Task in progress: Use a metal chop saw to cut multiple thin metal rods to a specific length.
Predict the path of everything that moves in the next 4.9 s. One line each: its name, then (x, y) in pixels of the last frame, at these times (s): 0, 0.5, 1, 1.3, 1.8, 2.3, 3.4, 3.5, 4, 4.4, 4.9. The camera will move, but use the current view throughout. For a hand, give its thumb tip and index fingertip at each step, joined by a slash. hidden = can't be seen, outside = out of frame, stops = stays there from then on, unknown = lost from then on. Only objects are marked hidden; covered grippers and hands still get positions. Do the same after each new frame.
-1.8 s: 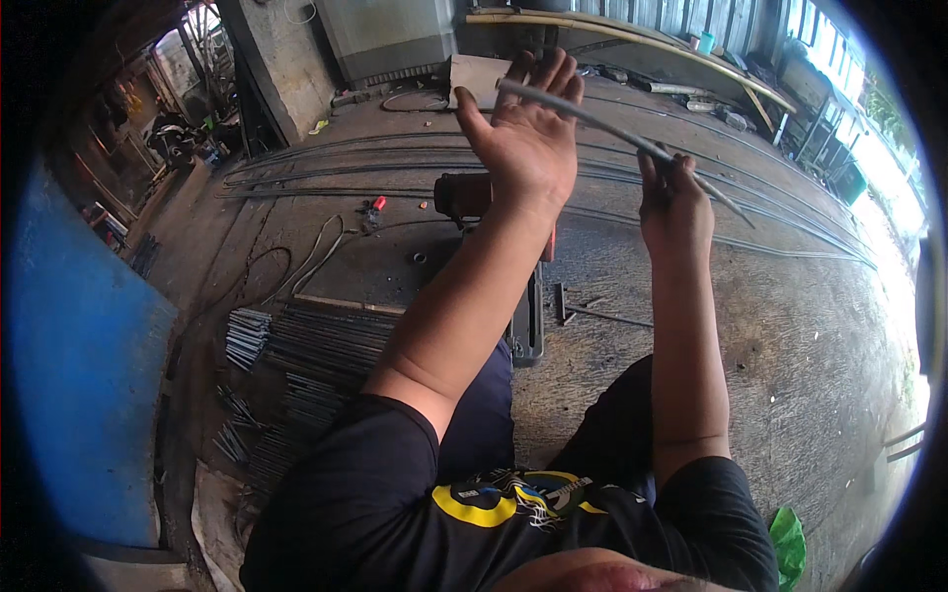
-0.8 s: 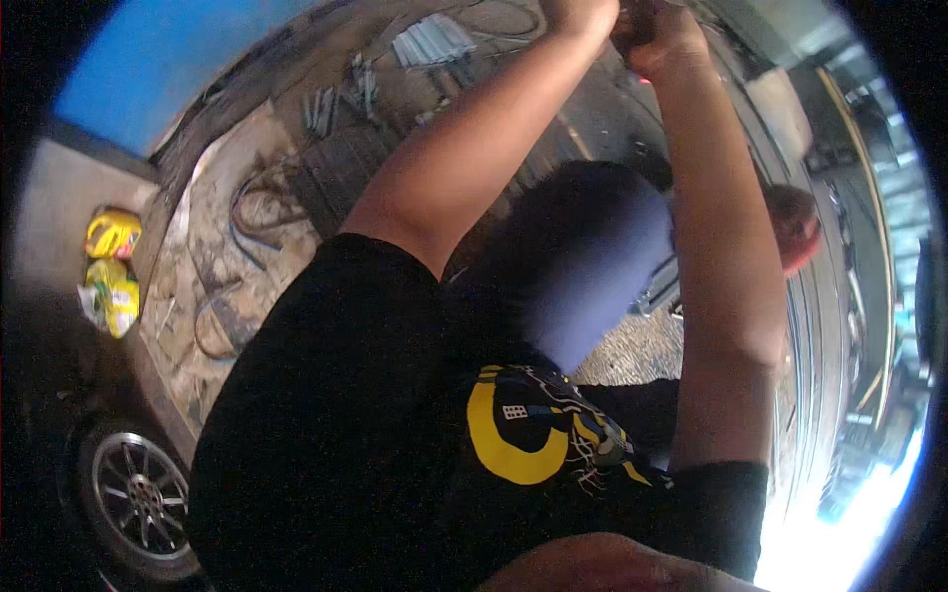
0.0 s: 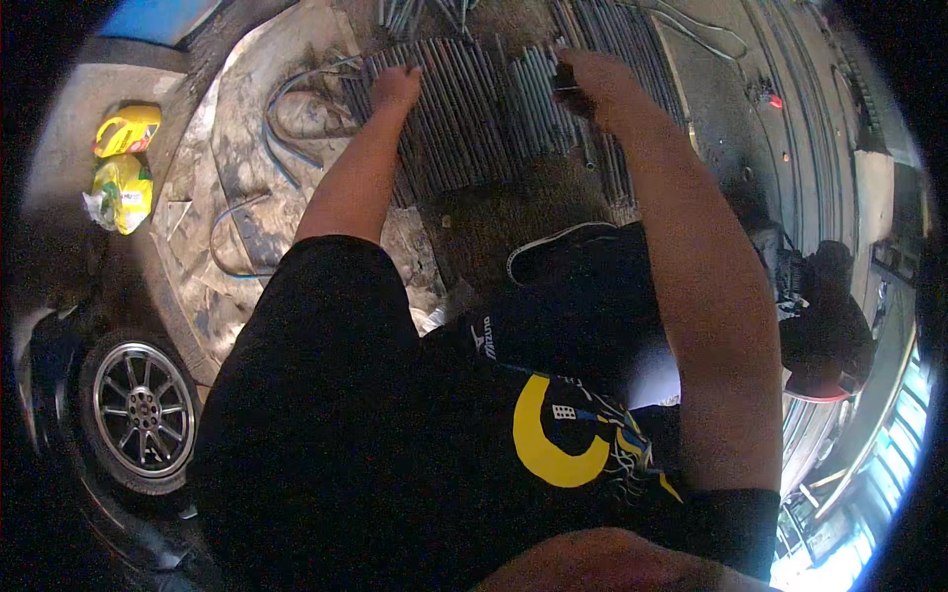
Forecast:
left hand: (419, 66)/(404, 70) (410, 95)/(393, 93) (413, 98)/(392, 95) (412, 99)/(394, 98) (407, 103)/(397, 104) (391, 105)/(384, 104) (519, 60)/(509, 55) (712, 73)/(715, 68) (871, 447)/(875, 429) (724, 296)/(726, 291) (658, 234)/(653, 229)
right hand: (556, 53)/(555, 70) (562, 70)/(564, 76) (558, 76)/(569, 81) (573, 69)/(576, 82) (584, 72)/(588, 85) (580, 75)/(586, 85) (600, 78)/(601, 89) (740, 95)/(735, 94) (856, 491)/(865, 474) (739, 328)/(735, 324) (683, 269)/(675, 269)

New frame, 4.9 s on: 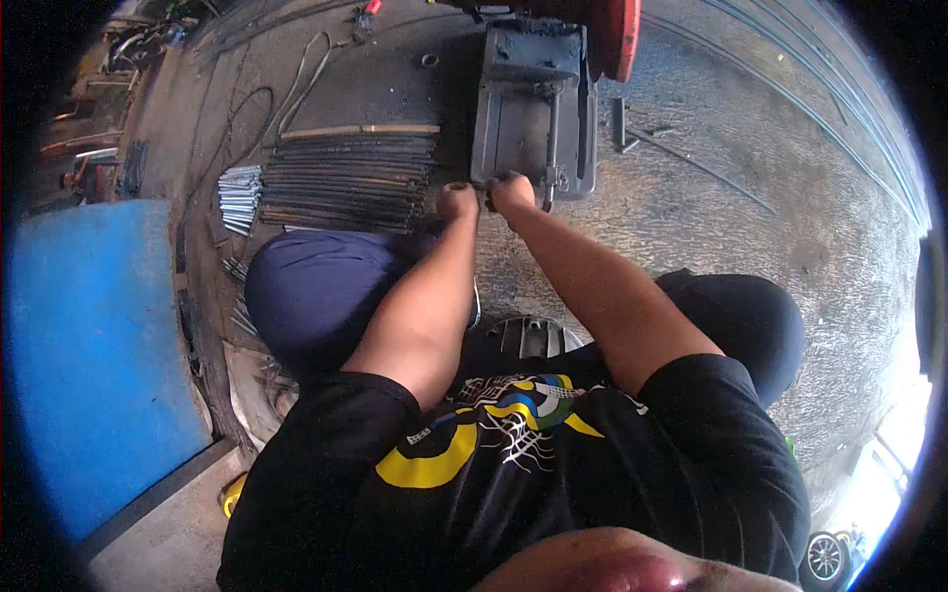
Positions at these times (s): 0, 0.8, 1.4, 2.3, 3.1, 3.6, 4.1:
dark metal rod: hidden hidden (446, 138) (475, 84) (498, 92) stops
long silver metal rod: (704, 167) (704, 167) (704, 167) (704, 167) (703, 173) (687, 137) (660, 119)
left hand: (466, 183)/(463, 185) (465, 196)/(460, 194) (463, 152)/(471, 152) (457, 73)/(469, 75) (509, 79)/(515, 90) (507, 89)/(509, 102) (480, 91)/(485, 95)
right hand: (490, 177)/(496, 180) (500, 182)/(504, 185) (483, 180)/(488, 177) (607, 163)/(613, 161) (668, 157)/(670, 168) (670, 126)/(656, 120) (631, 111)/(617, 107)

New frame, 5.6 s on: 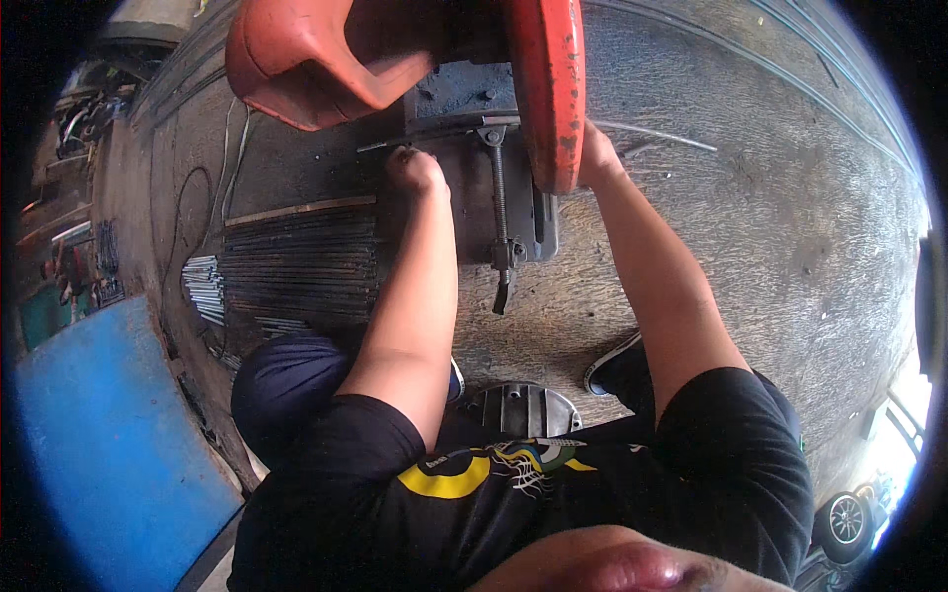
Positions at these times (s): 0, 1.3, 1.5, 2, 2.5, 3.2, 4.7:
long silver metal rod: (595, 124) (569, 157) (536, 143) (482, 122) (478, 122) (474, 129) (475, 131)
left hand: (413, 148)/(414, 145) (459, 132)/(475, 133) (426, 135)/(441, 134) (375, 130)/(397, 136) (384, 136)/(382, 151) (397, 139)/(398, 153) (375, 138)/(382, 141)
right hand: (566, 115)/(552, 109) (617, 151)/(594, 154) (642, 153)/(618, 155) (594, 101)/(583, 111) (607, 114)/(594, 118) (592, 120)/(583, 126) (584, 115)/(574, 125)

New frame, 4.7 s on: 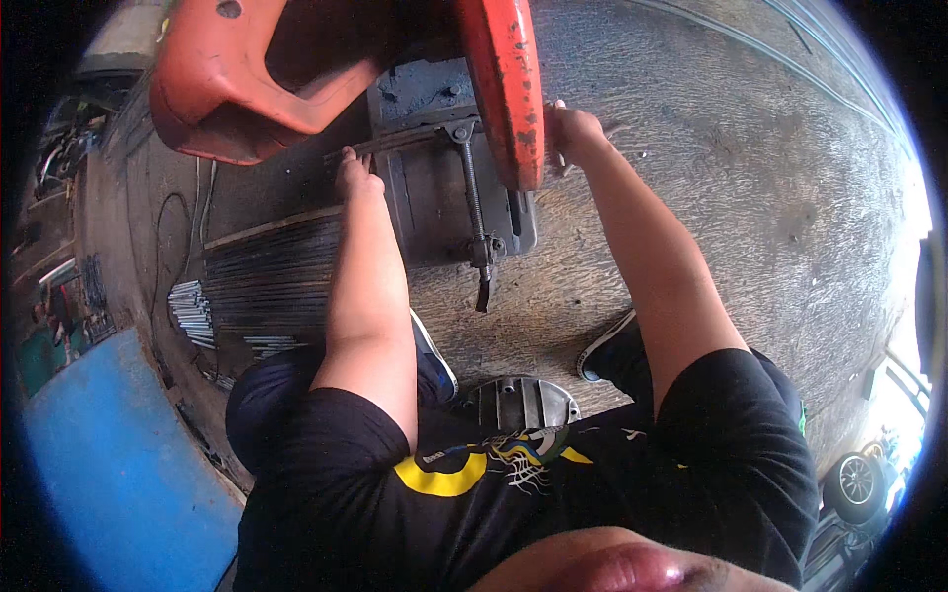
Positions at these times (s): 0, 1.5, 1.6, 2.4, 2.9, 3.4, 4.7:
dark metal rod: (407, 142) (423, 131) (423, 131) hidden hidden hidden hidden
red metal chop saw: (378, 44) (380, 66) (379, 66) (393, 113) (411, 128) (423, 137) (420, 149)
right hand: (553, 102)/(543, 112) outside outside (501, 116)/(542, 22) (511, 163)/(549, 87) (507, 191)/(550, 142) (517, 191)/(556, 148)

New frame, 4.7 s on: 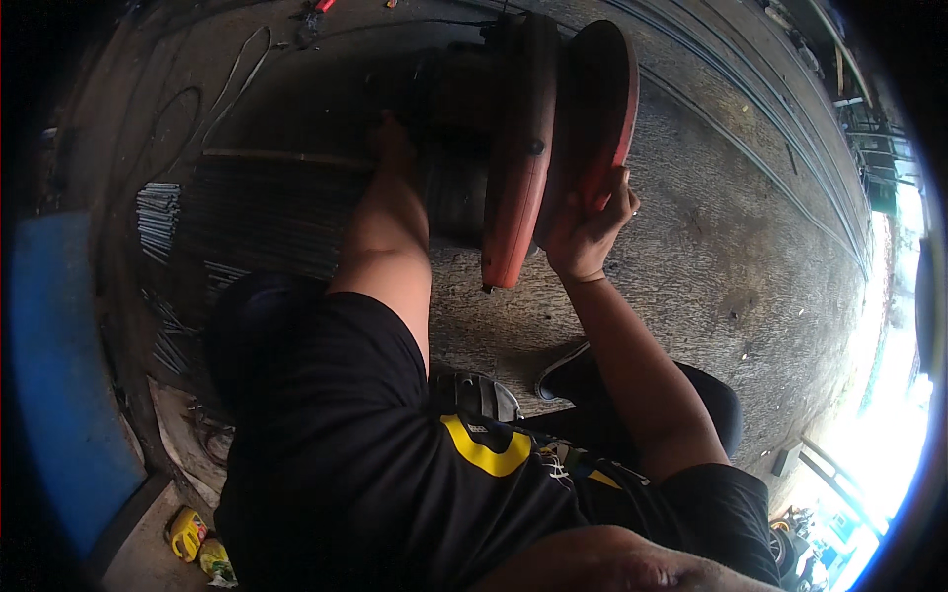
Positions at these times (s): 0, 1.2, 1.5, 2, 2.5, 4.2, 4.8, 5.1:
dark metal rod: hidden hidden hidden hidden hidden (418, 348) (447, 329) (523, 340)
left hand: (394, 115)/(385, 131) (398, 113)/(397, 130) (398, 137)/(380, 127) (403, 125)/(388, 121) (368, 109)/(354, 120) (394, 191)/(399, 194) (447, 259)/(451, 261) (483, 304)/(481, 310)
right hand: (576, 194)/(628, 172) (573, 195)/(623, 169) (572, 191)/(622, 165) (573, 194)/(624, 168) (572, 189)/(621, 164) (459, 283)/(460, 272) (476, 312)/(482, 307) (565, 324)/(561, 325)

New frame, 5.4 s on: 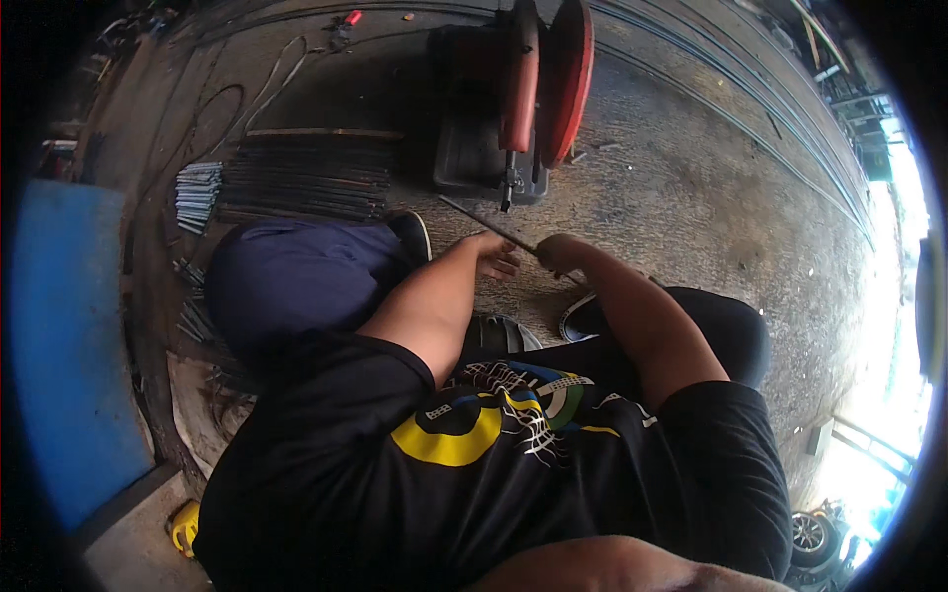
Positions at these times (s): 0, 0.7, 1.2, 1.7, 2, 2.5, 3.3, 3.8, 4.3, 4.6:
dark metal rod: (515, 241) (380, 163) (351, 97) (363, 96) (375, 98) stops
left hand: (513, 249)/(517, 254) (387, 164)/(395, 173) (358, 102)/(348, 106) (369, 114)/(355, 111) (384, 127)/(382, 136) (502, 201)/(513, 205) (499, 197)/(497, 201) (489, 185)/(494, 194) (499, 207)/(505, 214) (500, 212)/(510, 212)
right hand: (550, 268)/(544, 262) (401, 185)/(415, 182) (390, 149)/(392, 142) (405, 173)/(405, 170) (453, 210)/(451, 207) (506, 213)/(502, 207) (510, 199)/(516, 193) (493, 205)/(509, 211) (491, 197)/(502, 203) (508, 204)/(508, 212)

